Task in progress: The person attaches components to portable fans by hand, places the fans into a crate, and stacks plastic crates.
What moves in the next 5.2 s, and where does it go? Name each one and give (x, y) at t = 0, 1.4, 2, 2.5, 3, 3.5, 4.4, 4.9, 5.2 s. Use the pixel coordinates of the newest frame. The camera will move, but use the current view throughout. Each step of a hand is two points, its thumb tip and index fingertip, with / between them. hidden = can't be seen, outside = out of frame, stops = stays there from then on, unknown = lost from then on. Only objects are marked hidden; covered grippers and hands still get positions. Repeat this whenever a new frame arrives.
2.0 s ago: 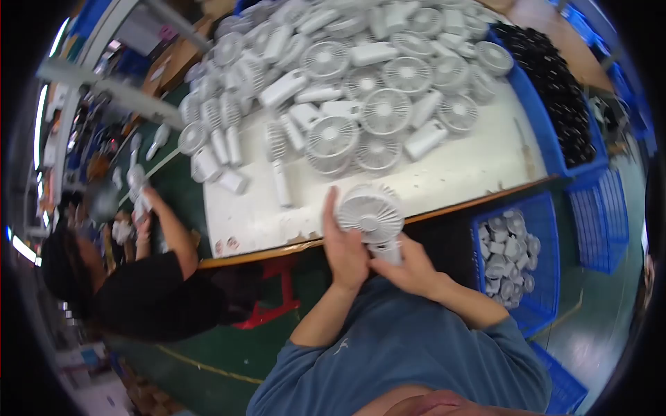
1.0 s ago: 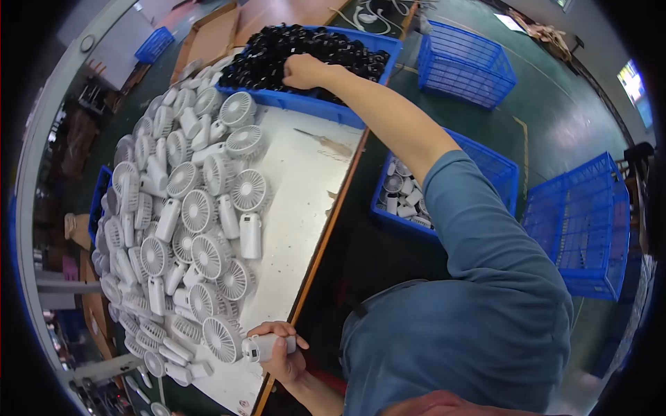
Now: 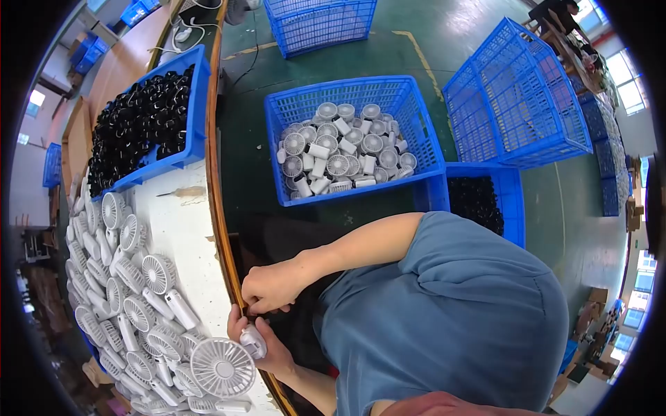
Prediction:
white portable fan: (231, 360) (246, 336) (271, 274) (361, 149) hidden hidden hidden hidden hidden
small black fan component: (251, 314) hidden (287, 274) hidden hidden hidden hidden hidden hidden
left hand: (257, 319)/(241, 318) (237, 345)/(254, 305) (293, 306)/(241, 294) (284, 326)/(270, 316) (361, 381)/(361, 376) (401, 358)/(400, 352) (506, 308)/(498, 306) (508, 345)/(501, 352) (528, 315)/(521, 321)
right hand: (257, 310)/(270, 310) (272, 338)/(244, 340) (298, 296)/(280, 289) (359, 161)/(368, 159) (265, 275)/(262, 274) (308, 339)/(304, 335) (470, 412)/(467, 410) (512, 400)/(509, 400) (552, 348)/(550, 349)

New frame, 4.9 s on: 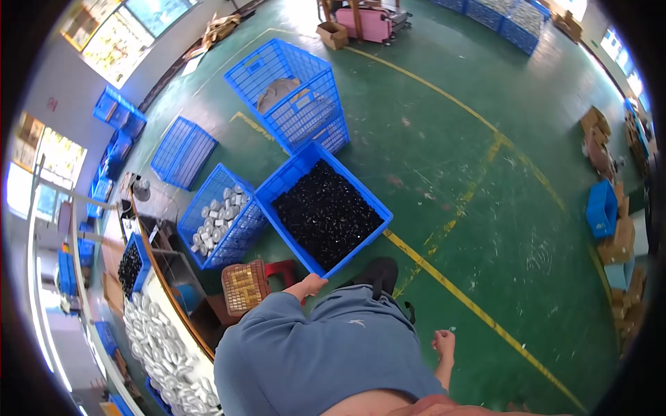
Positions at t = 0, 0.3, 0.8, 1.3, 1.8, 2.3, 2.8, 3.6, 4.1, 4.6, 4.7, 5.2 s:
blue crate with folded brown paper liner: (284, 96) (284, 96) (284, 96) (277, 82) (269, 83) (223, 77) (207, 82) (207, 84) (194, 77) stops
blue crate with flat paper liner: (183, 152) (183, 152) (183, 152) (183, 152) (183, 152) (183, 152) (183, 152) (175, 145) (174, 137) (161, 115) (156, 108) (160, 68)
blue slotted plastic crate: (331, 138) (331, 138) (331, 138) hidden hidden hidden hidden (199, 113) hidden hidden hidden hidden
left hand: (327, 279)/(321, 287) (348, 241)/(344, 250) (311, 126)/(310, 135) (260, 98)/(253, 109) (251, 99)/(250, 105) (212, 85)/(212, 90) (186, 95)/(189, 99) (173, 135)/(173, 138) (155, 129)/(155, 132) (135, 101)/(134, 105) (131, 91)/(130, 96) (139, 62)/(139, 65)
right hand: (436, 332)/(436, 333) (466, 242)/(466, 244) (397, 85)/(399, 87) (318, 62)/(324, 62) (306, 56)/(310, 56) (247, 48)/(252, 48) (219, 53)/(223, 52) (214, 55)/(218, 55) (173, 74)/(173, 74) (178, 81)/(179, 83) (172, 73)/(173, 75) (171, 28)/(172, 28)

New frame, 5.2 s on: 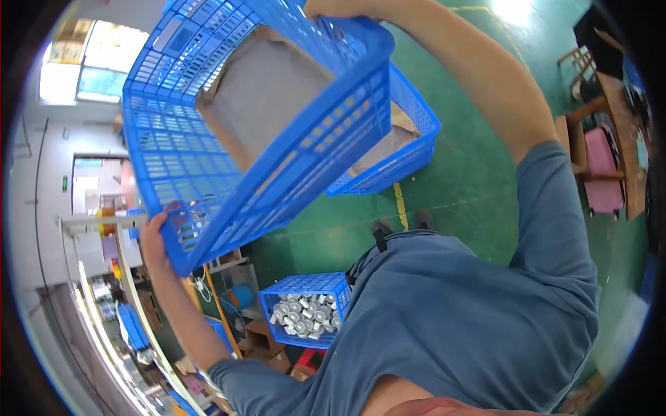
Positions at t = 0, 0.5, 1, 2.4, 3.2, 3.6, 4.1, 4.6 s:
blue crate with folded brown paper liner: (395, 144) (403, 136) (410, 129) outside outside outside outside outside
blue crate with flat paper liner: (255, 125) (323, 97) (323, 83) outside outside outside outside outside
blue slotted plastic crate: hidden hidden hidden (269, 5) outside outside outside outside
left hand: (164, 215)/(172, 205) (240, 147)/(246, 144) (248, 168)/(251, 165) (199, 24)/(201, 25) outside outside outside outside
right hand: (310, 16)/(318, 5) (407, 24)/(411, 21) (429, 37)/(422, 24) outside outside outside outside outside

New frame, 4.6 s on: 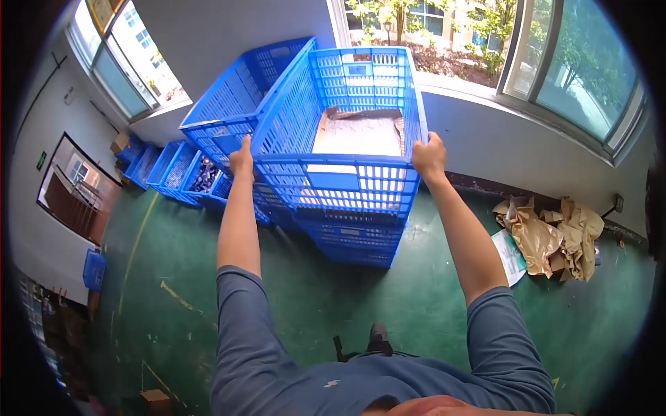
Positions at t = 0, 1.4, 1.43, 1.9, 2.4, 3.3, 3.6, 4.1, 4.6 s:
blue crate with folded brown paper liner: (352, 231) (351, 203) (350, 202) (353, 204) (368, 190) (392, 167) (394, 167) (358, 197) (358, 197)
blue crate with flat paper liner: (343, 133) (346, 127) (345, 127) (346, 124) (361, 106) (353, 106) (352, 108) (343, 114) (343, 114)
blue slotted plastic crate: (359, 256) (313, 221) (313, 223) (316, 217) (359, 174) (432, 104) (435, 112) (354, 227) (354, 227)
left hand: (249, 138)/(249, 153) (300, 227)/(300, 226) (304, 237)/(305, 235) (307, 221)/(303, 217) (384, 98)/(360, 103) (359, 106)/(344, 107) (351, 107)/(338, 112) (544, 161)/(545, 135) unknown
right hand: (421, 142)/(424, 138) (400, 112)/(401, 115) (402, 112)/(402, 115) (403, 102)/(411, 92) (408, 62)/(405, 64) (394, 58)/(395, 62) (395, 58)/(395, 62) (429, 125)/(423, 125) (398, 320)/(389, 320)

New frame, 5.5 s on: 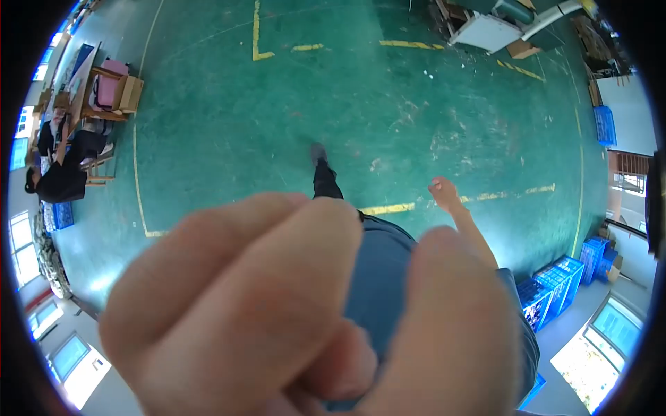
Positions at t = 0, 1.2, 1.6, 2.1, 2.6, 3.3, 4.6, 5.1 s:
right hand: (429, 190)/(433, 184) outside unknown

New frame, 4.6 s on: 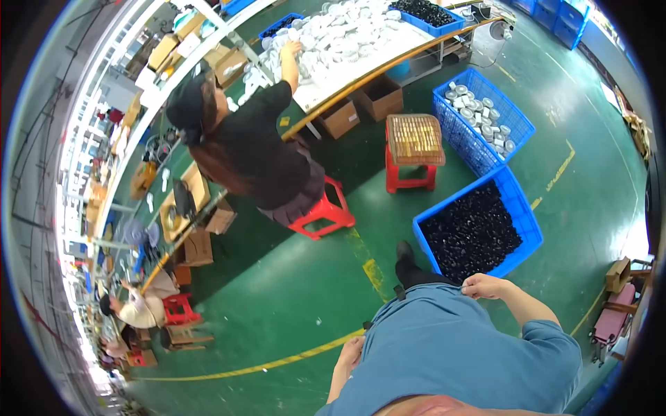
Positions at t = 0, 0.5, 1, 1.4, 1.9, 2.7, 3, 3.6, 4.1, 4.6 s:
left hand: (366, 336)/(370, 339) (326, 203)/(328, 206) (332, 152)/(333, 158) (359, 124)/(361, 132) (370, 106)/(368, 110) (367, 83)/(367, 86) (376, 81)/(376, 83) (323, 52)/(313, 51) (321, 53)/(309, 53) (327, 51)/(318, 52)
right hand: (463, 292)/(465, 296) (448, 191)/(448, 197) (389, 121)/(393, 125) (404, 112)/(407, 116) (439, 90)/(443, 94) (410, 41)/(414, 38) (411, 48)/(415, 45) (404, 48)/(404, 44) (391, 57)/(389, 54) (381, 60)/(378, 58)

